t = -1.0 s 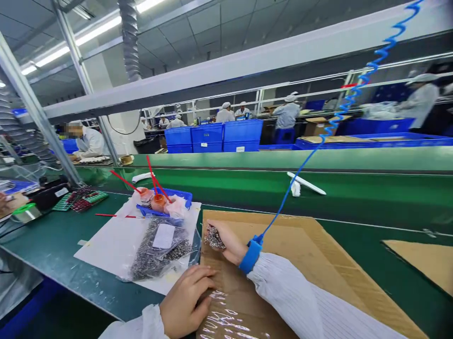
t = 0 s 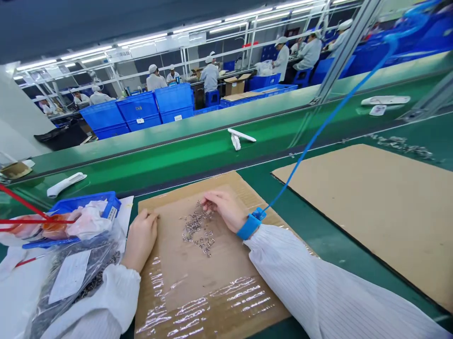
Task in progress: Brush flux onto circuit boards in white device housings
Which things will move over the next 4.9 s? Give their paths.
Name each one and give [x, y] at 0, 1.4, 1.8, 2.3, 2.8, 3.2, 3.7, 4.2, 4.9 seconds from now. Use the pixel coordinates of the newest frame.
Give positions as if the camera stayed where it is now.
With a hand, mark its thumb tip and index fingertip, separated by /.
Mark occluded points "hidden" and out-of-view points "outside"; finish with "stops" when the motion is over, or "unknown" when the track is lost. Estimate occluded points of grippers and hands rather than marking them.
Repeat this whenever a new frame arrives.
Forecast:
small tangle of metal springs: hidden [194, 218] [181, 239] [186, 243] [181, 243] [181, 247] [178, 240] stops
left hand: [155, 217]/[161, 217] [175, 233]/[172, 219] [181, 241]/[183, 238] [183, 242]/[186, 244] [177, 243]/[183, 243] [176, 247]/[179, 253] [174, 240]/[179, 241] stops
right hand: [204, 195]/[204, 203] [195, 217]/[199, 215] [181, 240]/[186, 235] [187, 222]/[192, 221] [178, 236]/[187, 253] [185, 241]/[193, 257] [178, 234]/[185, 252] [180, 228]/[187, 248] [187, 250]/[186, 263]

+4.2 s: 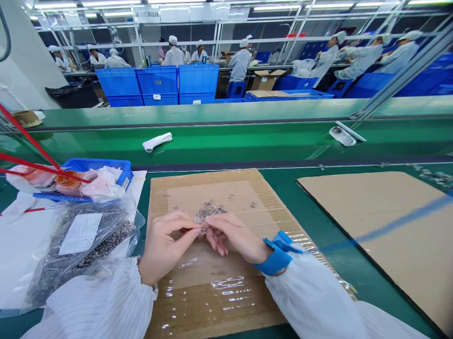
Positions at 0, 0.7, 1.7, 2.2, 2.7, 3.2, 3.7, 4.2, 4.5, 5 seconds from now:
small tangle of metal springs: [203, 229] [202, 226] [198, 228] [197, 228] [199, 227] [199, 231] [198, 236] [204, 233] [206, 238] [207, 236]
left hand: [198, 228]/[205, 230] [196, 227]/[201, 229] [196, 225]/[199, 232] [196, 222]/[197, 227] [201, 230]/[201, 223] [196, 231]/[198, 239] [201, 227]/[196, 234] [194, 232]/[204, 232] [194, 236]/[209, 239] [196, 239]/[204, 235]
right hand: [205, 215]/[208, 236] [205, 238]/[204, 251] [195, 231]/[200, 240] [203, 233]/[206, 241] [202, 225]/[208, 244] [200, 234]/[208, 248] [201, 246]/[217, 261] [207, 238]/[232, 249] [210, 241]/[235, 250] [210, 236]/[236, 247]

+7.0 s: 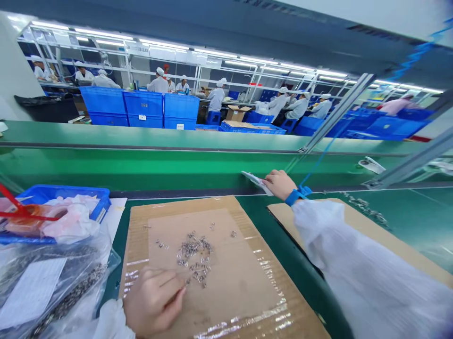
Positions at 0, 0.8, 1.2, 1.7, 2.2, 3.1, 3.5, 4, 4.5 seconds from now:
small tangle of metal springs: [188, 282] [184, 294] [180, 297] [181, 300] [191, 291] [183, 292] [184, 294] [187, 294] [183, 296]
white device housing with circuit board: [259, 183] [269, 226] stops
left hand: [181, 283]/[184, 295] [172, 301]/[179, 294] [175, 307]/[176, 319] [175, 296]/[180, 323] [179, 301]/[181, 322] [182, 289]/[180, 302] [184, 298]/[180, 305] [181, 302]/[189, 294] [178, 301]/[189, 296]
right hand: [264, 183]/[268, 188] [183, 294]/[193, 320] [186, 294]/[185, 314] [190, 296]/[181, 306] [191, 287]/[190, 304] [191, 294]/[188, 313] [191, 295]/[184, 304] [189, 286]/[185, 304] [186, 299]/[186, 319]

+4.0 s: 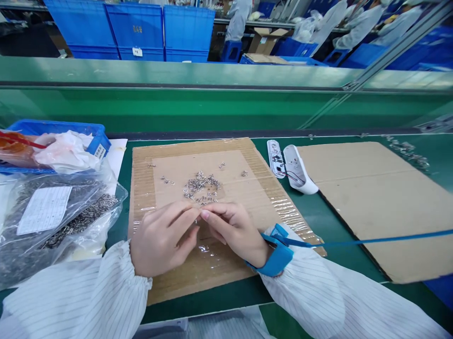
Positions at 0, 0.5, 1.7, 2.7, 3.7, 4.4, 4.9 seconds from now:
small tangle of metal springs: [199, 217] [194, 218] [194, 232] [196, 221] [201, 224] [200, 229] [194, 234]
left hand: [192, 223]/[200, 217] [190, 221]/[201, 218] [193, 230]/[186, 240] [188, 222]/[192, 223] [197, 226]/[198, 227] [194, 234]/[199, 242] [192, 230]/[191, 237]
right hand: [201, 210]/[196, 224] [197, 220]/[197, 235] [206, 229]/[200, 240] [201, 219]/[202, 233] [206, 219]/[210, 235] [205, 232]/[212, 244] [205, 232]/[209, 246]

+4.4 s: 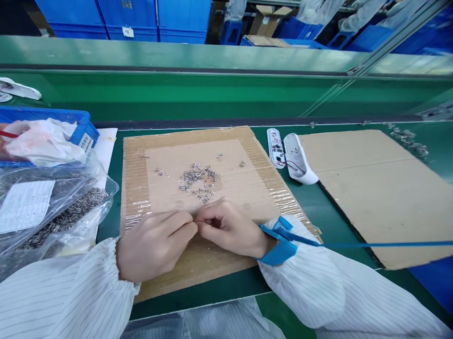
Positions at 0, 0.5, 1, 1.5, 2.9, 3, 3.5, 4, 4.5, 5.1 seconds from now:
left hand: [188, 228]/[194, 236] [187, 224]/[185, 231] [184, 223]/[196, 222] [188, 222]/[190, 232] [193, 239]/[202, 243] [193, 234]/[199, 240] [189, 205]/[185, 217] [186, 225]/[203, 226] [193, 218]/[188, 229] [161, 188]/[166, 192]
right hand: [201, 225]/[208, 237] [200, 226]/[205, 240] [197, 216]/[203, 232] [199, 217]/[206, 237] [193, 224]/[197, 239] [193, 223]/[196, 239] [202, 217]/[201, 227] [194, 219]/[198, 233] [208, 209]/[201, 217] [240, 156]/[233, 157]

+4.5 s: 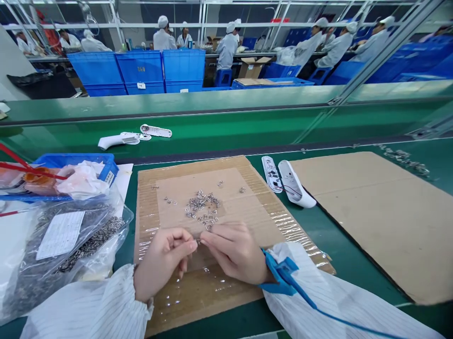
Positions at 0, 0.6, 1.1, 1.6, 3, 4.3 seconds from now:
white device housing with circuit board: [122, 140] [122, 140] [122, 140] [161, 136] [184, 160] [189, 162]
left hand: [198, 243]/[193, 255] [169, 217]/[173, 220] [180, 211]/[181, 219] [183, 139]/[181, 129] [183, 176]/[187, 173] [185, 166]/[194, 169]
right hand: [210, 235]/[205, 243] [234, 187]/[229, 187] [242, 179]/[238, 182] [257, 174]/[250, 177] [198, 177]/[195, 181] [202, 172]/[207, 170]

